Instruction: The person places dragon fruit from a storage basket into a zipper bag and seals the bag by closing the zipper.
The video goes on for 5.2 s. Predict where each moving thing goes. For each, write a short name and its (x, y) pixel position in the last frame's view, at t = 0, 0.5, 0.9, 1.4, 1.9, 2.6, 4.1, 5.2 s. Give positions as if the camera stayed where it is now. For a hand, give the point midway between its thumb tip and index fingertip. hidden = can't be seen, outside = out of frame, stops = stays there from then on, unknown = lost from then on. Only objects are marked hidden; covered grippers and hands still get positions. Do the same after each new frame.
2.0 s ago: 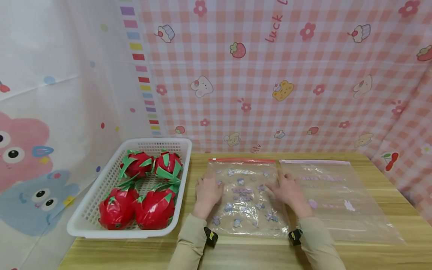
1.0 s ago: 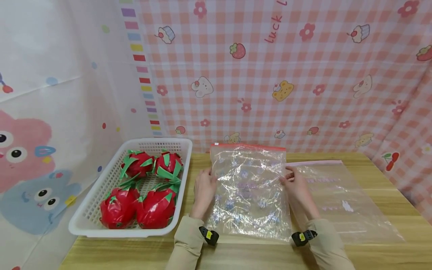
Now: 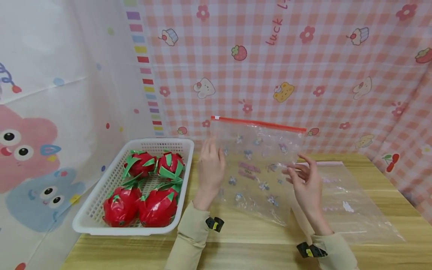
clear zipper bag with red zip: (255, 169) (251, 171) (252, 177) (254, 179) (253, 181) (257, 163) (242, 167) (244, 168)
left hand: (219, 140) (236, 132) (231, 141) (235, 144) (226, 143) (230, 145) (219, 161) (174, 200)
right hand: (288, 160) (280, 171) (278, 155) (248, 142) (245, 148) (259, 135) (250, 144) (251, 144)

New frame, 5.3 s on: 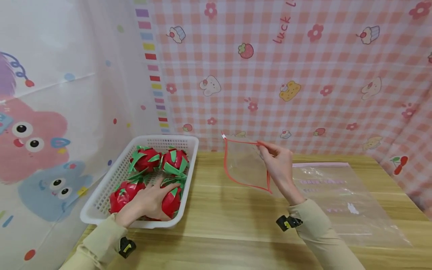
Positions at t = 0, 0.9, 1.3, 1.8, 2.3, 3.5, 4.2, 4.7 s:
clear zipper bag with red zip: (248, 167) (249, 165) (250, 165) (250, 165) (248, 165) (252, 169) (258, 174) (260, 169)
red dragon fruit: (163, 200) (163, 200) (159, 198) (160, 191) (191, 181) (227, 173) (232, 162) (233, 165)
left hand: (177, 198) (175, 199) (169, 197) (170, 192) (196, 182) (232, 172) (237, 162) (244, 167)
right hand: (255, 143) (257, 142) (258, 142) (257, 142) (256, 142) (252, 145) (248, 147) (248, 147)

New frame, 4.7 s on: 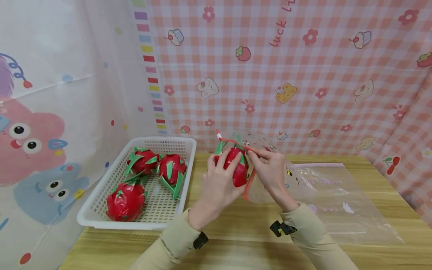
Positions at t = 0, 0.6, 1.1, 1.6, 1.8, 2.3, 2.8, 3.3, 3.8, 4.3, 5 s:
clear zipper bag with red zip: (258, 170) (254, 173) (252, 174) (252, 176) (253, 176) (254, 171) (253, 175) (249, 176) (249, 178) (249, 170) (243, 171)
red dragon fruit: (232, 165) (231, 170) (232, 173) (233, 179) (233, 179) (237, 171) (232, 174) (239, 186) (246, 187) (247, 186) (241, 193)
left hand: (241, 167) (240, 173) (246, 180) (247, 185) (249, 186) (253, 185) (249, 181) (244, 186) (221, 188) (218, 164) (220, 145)
right hand: (245, 148) (247, 149) (248, 150) (246, 151) (250, 149) (251, 148) (248, 150) (249, 150) (258, 148) (267, 141) (264, 144)

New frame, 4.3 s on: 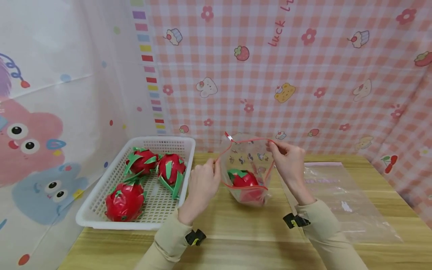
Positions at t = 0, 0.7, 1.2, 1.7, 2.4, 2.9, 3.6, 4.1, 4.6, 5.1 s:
red dragon fruit: (246, 185) (240, 192) (255, 182) (256, 184) (250, 184) stops
left hand: (217, 164) (219, 145) (225, 150) (226, 159) (222, 149) (220, 150) (187, 141) (180, 153) (181, 159) (182, 160)
right hand: (266, 140) (263, 143) (270, 133) (276, 133) (271, 135) (268, 135) stops

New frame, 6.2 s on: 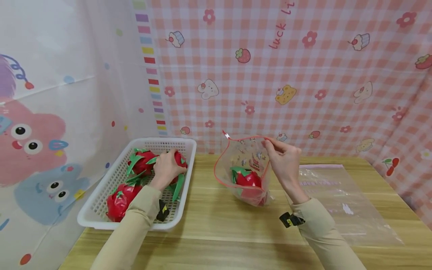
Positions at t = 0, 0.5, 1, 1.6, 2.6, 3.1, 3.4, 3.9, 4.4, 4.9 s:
clear zipper bag with red zip: (244, 170) (245, 170) (245, 169) (245, 169) (251, 174) stops
red dragon fruit: (248, 185) (249, 185) (249, 185) (249, 186) (253, 193) (255, 194) (253, 191) stops
red dragon fruit: (173, 166) (173, 161) (179, 147) (189, 139) (237, 166) (241, 169) (238, 161) (238, 165) (235, 162) (235, 173)
left hand: (183, 159) (182, 153) (188, 146) (199, 144) (243, 171) (246, 169) (243, 159) (246, 163) (243, 155) (229, 157)
right hand: (263, 138) (263, 138) (263, 137) (262, 137) (260, 138) (256, 141) (254, 143) (255, 143) (251, 145) (257, 141)

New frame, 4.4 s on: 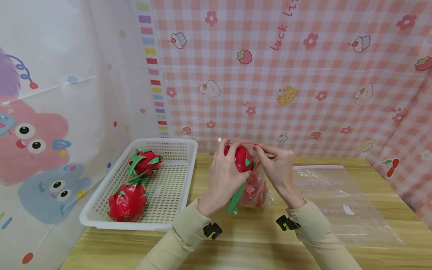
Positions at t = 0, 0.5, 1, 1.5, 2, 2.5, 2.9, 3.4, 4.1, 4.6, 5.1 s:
clear zipper bag with red zip: (253, 175) (251, 174) (250, 179) (250, 178) (250, 171) (248, 168) (249, 168) (248, 169) (241, 173) stops
red dragon fruit: (254, 191) (256, 190) (260, 188) (261, 187) (260, 185) (256, 185) (258, 185) (251, 190) (239, 198) (245, 195) (241, 197)
red dragon fruit: (238, 162) (238, 173) (238, 182) (241, 181) (241, 170) (239, 169) (238, 168) (238, 167) (237, 166) (234, 158) (231, 160)
left hand: (244, 155) (230, 157) (220, 192) (229, 189) (225, 167) (219, 154) (219, 156) (223, 150) (224, 145) (219, 141) (217, 141)
right hand: (252, 145) (258, 141) (251, 146) (253, 145) (258, 141) (265, 136) (265, 137) (267, 138) (258, 149) (259, 143) (256, 141)

